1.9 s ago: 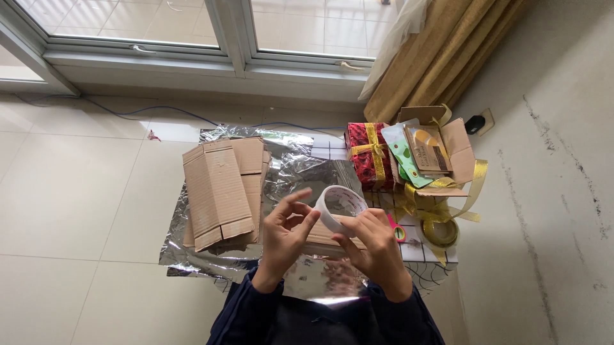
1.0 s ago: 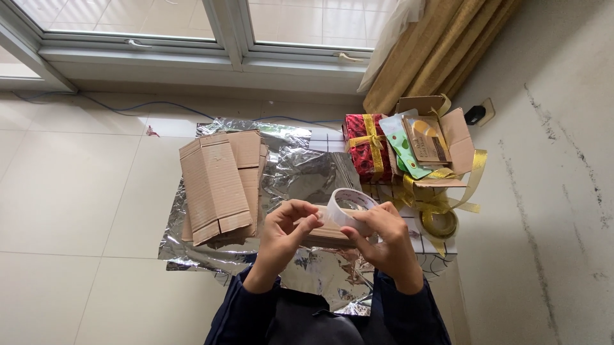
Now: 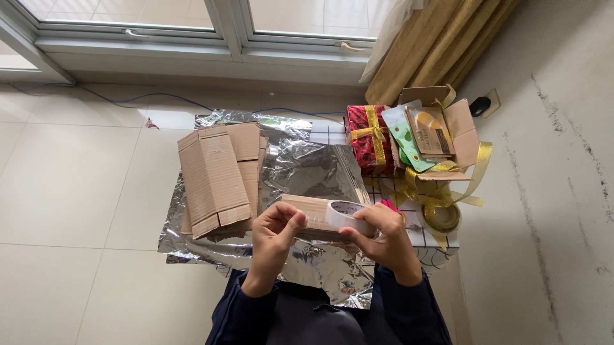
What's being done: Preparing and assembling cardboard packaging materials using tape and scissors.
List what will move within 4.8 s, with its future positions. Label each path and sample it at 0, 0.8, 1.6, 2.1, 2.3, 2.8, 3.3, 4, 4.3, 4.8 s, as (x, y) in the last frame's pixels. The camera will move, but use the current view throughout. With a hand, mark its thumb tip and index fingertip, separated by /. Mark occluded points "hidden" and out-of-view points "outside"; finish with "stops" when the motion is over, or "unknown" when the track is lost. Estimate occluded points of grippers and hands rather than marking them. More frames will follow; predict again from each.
white roll of clear tape: (350, 218) (355, 217) (356, 214) (355, 211) (355, 210) (361, 209) (370, 212) (372, 213) stops
left hand: (306, 215)/(303, 217) (276, 216)/(274, 215) (258, 215)/(256, 212) (255, 214)/(253, 212) (254, 214)/(251, 212) (245, 215)/(243, 212) (239, 212)/(238, 210) (239, 206)/(239, 208) (242, 206)/(240, 208) (235, 206)/(234, 208)
right hand: (339, 228)/(351, 226) (343, 228)/(363, 227) (344, 223)/(365, 223) (340, 221)/(362, 217) (342, 218)/(365, 216) (350, 213)/(371, 216) (362, 216)/(380, 221) (366, 212)/(382, 223) stops

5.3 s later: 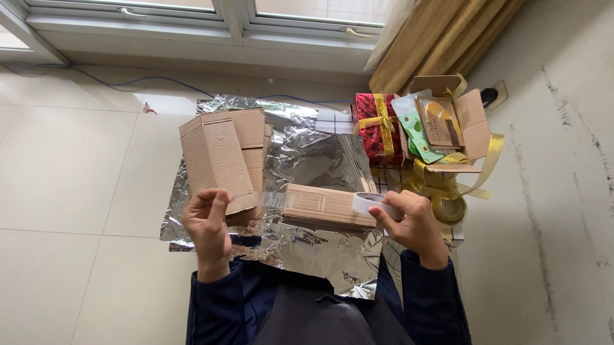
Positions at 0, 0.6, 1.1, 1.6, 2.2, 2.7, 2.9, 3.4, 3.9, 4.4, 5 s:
white roll of clear tape: (377, 205) (372, 208) (389, 210) (401, 172) (373, 116) (382, 146) (384, 144) (380, 157) (381, 174) (347, 186) (341, 194)
left hand: (223, 190)/(223, 192) (212, 202)/(218, 195) (249, 195)/(242, 176) (265, 201)/(250, 174) (333, 248)/(345, 234) (314, 209)/(317, 147) (319, 210)/(323, 162) (314, 216)/(328, 154) (318, 190)/(331, 138) (334, 182)/(314, 140) (338, 189)/(324, 146)
right hand: (370, 208)/(383, 215) (370, 209)/(377, 211) (376, 217)/(389, 209) (377, 180)/(398, 166) (342, 134)/(364, 94) (355, 161)/(380, 127) (357, 156)/(382, 127) (354, 172)/(382, 144) (363, 187)/(378, 169) (339, 212)/(343, 209) (337, 216)/(336, 213)

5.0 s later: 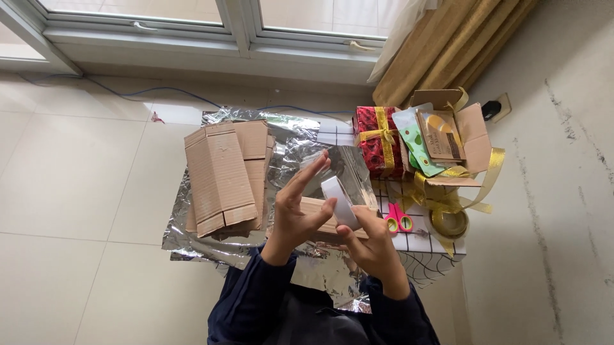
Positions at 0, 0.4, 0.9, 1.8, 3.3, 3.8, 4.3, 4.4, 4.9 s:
white roll of clear tape: (341, 203) (337, 205) (350, 212) (375, 218) (373, 217) (370, 215) (367, 220) (367, 219) (366, 226)
pink-handled scissors: (396, 216) (396, 216) (396, 216) (394, 209) (407, 248) (392, 246) (418, 224) (417, 218) (408, 207)
left hand: (337, 198)/(323, 157) (338, 203)/(327, 159) (349, 211)/(347, 167) (374, 220)/(374, 171) (372, 215)/(373, 169) (369, 214)/(371, 169) (363, 221)/(371, 170) (365, 221)/(371, 170) (366, 226)/(374, 176)
right hand: (337, 225)/(336, 222) (333, 231)/(329, 222) (398, 214)/(392, 213) (395, 218)/(401, 206) (403, 271)/(405, 244) (378, 268)/(388, 239) (421, 250)/(413, 220) (435, 241)/(415, 210) (425, 221)/(406, 202)

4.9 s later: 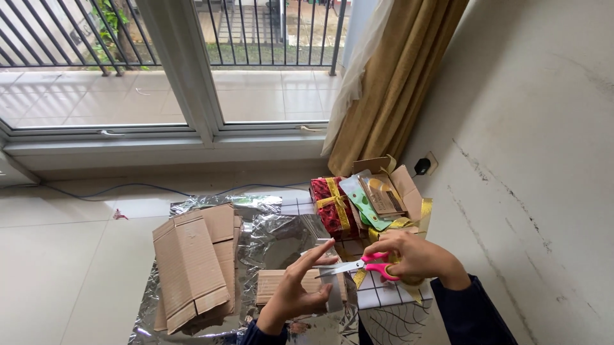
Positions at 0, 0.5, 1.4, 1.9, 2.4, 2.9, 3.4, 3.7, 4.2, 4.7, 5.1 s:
white roll of clear tape: (331, 289) (332, 290) (332, 290) (334, 291) (332, 290) (332, 290) (332, 292) (332, 291) (333, 293) (336, 294) (348, 294)
pink-handled scissors: (367, 264) (364, 262) (369, 266) (369, 273) (369, 284) (371, 273) (352, 283) (350, 282) (349, 280) (355, 276) (355, 276)
strip of clear tape: hidden hidden hidden hidden (325, 247) (325, 247) (326, 250) (326, 249) (326, 251) (327, 255) (311, 241)
left hand: (332, 289)/(330, 241) (332, 290)/(330, 241) (332, 291)/(328, 238) (334, 293)/(332, 240) (333, 295)/(327, 238) (330, 293)/(326, 239) (331, 295)/(327, 241) (330, 295)/(327, 241) (331, 297)/(327, 241) (339, 305)/(336, 247) (320, 290)/(302, 233)
right hand: (385, 274)/(366, 259) (378, 273)/(362, 259) (384, 276)/(366, 261) (386, 287)/(365, 269) (389, 299)/(365, 278) (363, 297)/(366, 265) (359, 298)/(367, 296) (357, 297)/(361, 282) (349, 283)/(353, 281) (339, 306)/(334, 316) (352, 312)/(349, 324)

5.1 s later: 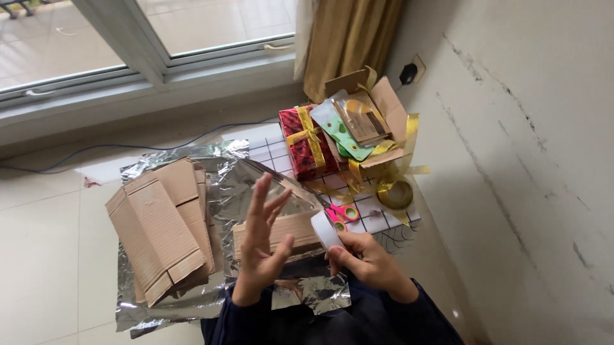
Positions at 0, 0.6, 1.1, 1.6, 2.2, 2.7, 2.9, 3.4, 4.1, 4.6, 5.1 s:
white roll of clear tape: (327, 234) (359, 196) (360, 208) stops
strip of clear tape: (272, 189) (308, 186) (303, 187) (290, 199) (277, 221) (277, 224) (278, 224) (277, 228) stops
left hand: (292, 238)/(258, 183) (320, 234)/(302, 180) (314, 236)/(296, 181) (306, 247)/(287, 194) (293, 282)/(281, 214) (295, 287)/(287, 221) (294, 288)/(286, 219) (293, 289)/(288, 222) (294, 283)/(289, 222) (297, 282)/(290, 223) (298, 280)/(290, 222)
right hand: (332, 252)/(331, 263) (344, 215)/(349, 211) (341, 218)/(340, 209) (323, 239)/(319, 230) (297, 237)/(291, 236) (297, 233)/(292, 235) (298, 234)/(299, 234) (297, 238)/(298, 217) (301, 241)/(299, 238) stops

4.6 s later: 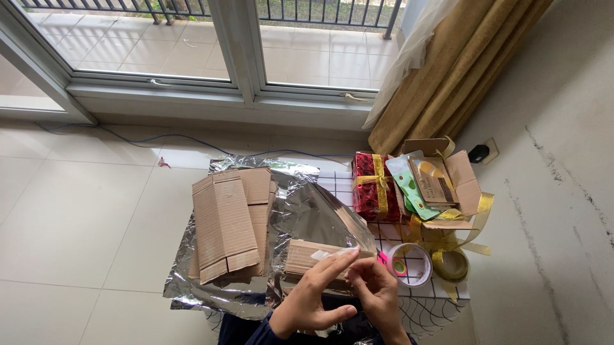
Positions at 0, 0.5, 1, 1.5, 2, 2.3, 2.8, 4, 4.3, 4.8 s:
left hand: (353, 310)/(358, 252) (353, 308)/(357, 251) (346, 282)/(352, 247) (345, 279)/(349, 245) (347, 281)/(349, 246) (347, 280)/(348, 246) (346, 282)/(347, 244) (344, 281)/(346, 245) (346, 283)/(351, 253) (339, 274)/(343, 248)

